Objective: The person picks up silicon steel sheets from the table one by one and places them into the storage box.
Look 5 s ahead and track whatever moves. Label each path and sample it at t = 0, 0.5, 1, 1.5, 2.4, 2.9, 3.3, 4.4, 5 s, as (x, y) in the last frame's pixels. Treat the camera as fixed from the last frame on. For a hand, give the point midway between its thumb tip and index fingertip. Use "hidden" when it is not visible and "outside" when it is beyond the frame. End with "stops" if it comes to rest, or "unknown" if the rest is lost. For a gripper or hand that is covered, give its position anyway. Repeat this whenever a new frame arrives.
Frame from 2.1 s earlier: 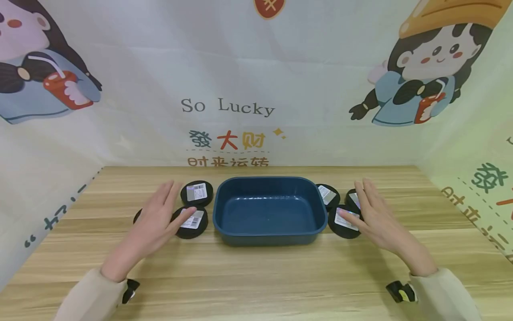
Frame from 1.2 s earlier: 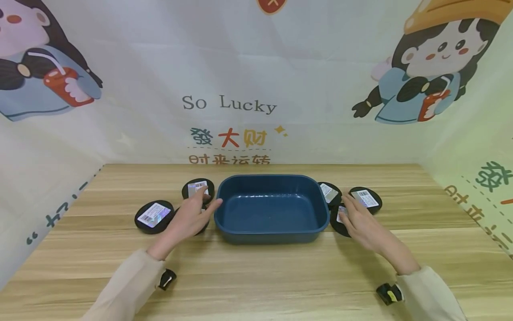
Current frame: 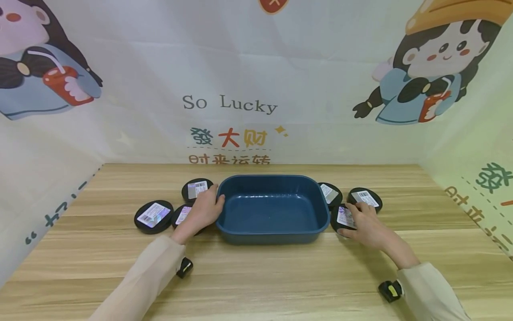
black round steel sheet with label: (345, 219) (344, 220) (344, 220) (344, 221) (346, 212) (346, 204) (338, 200) (302, 198) (294, 203)
right hand: (330, 213) (328, 212) (328, 214) (329, 216) (335, 208) (334, 199) (325, 196) (291, 195) (283, 198)

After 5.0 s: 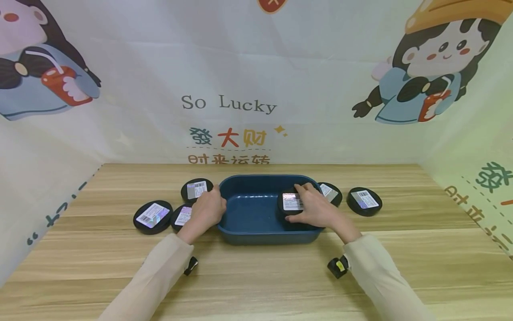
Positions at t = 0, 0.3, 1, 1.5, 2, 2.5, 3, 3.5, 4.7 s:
right hand: (283, 198) (282, 199) (280, 203) (280, 205) (281, 205) (280, 203) (282, 197) (287, 187) (327, 184)

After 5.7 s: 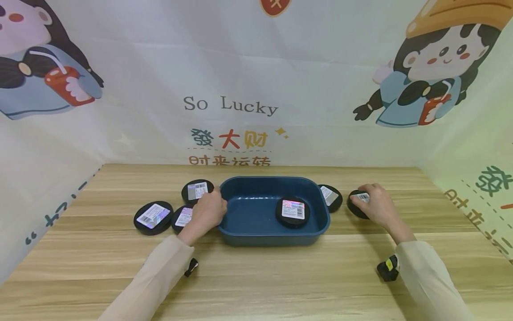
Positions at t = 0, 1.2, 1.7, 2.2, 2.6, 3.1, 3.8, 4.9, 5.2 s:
black round steel sheet with label: (362, 202) (361, 202) (361, 201) (361, 202) (361, 202) (363, 201) (346, 192) (317, 190) (309, 192)
right hand: (343, 191) (343, 197) (345, 199) (347, 201) (348, 205) (349, 200) (334, 191) (307, 189) (299, 190)

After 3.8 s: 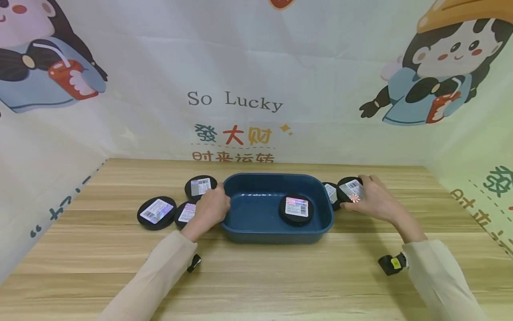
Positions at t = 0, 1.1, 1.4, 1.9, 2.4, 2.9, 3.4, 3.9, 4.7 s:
black round steel sheet with label: (352, 191) (323, 189) (315, 190) (304, 195) (298, 200) stops
right hand: (339, 189) (311, 186) (303, 188) (293, 191) (287, 195) (286, 197) stops

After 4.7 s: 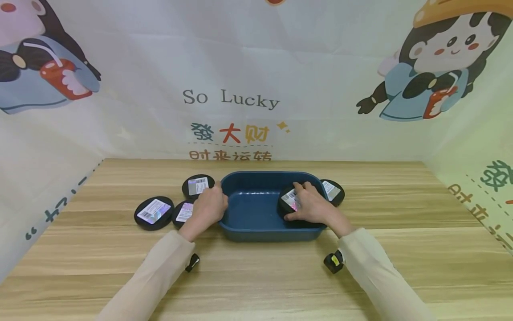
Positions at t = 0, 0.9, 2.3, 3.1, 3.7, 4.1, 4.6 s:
right hand: (282, 197) (281, 196) (307, 174) (320, 182) (318, 183) stops

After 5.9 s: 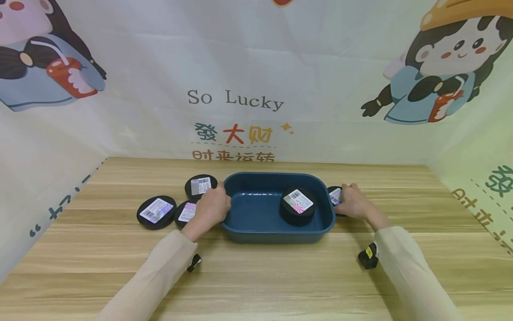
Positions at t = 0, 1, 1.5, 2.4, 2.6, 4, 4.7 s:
black round steel sheet with label: (337, 198) (343, 190) (339, 186) (313, 188) (308, 189) (298, 193) (296, 194)
right hand: (325, 198) (331, 189) (326, 185) (303, 189) (298, 189) (288, 191) (287, 192)

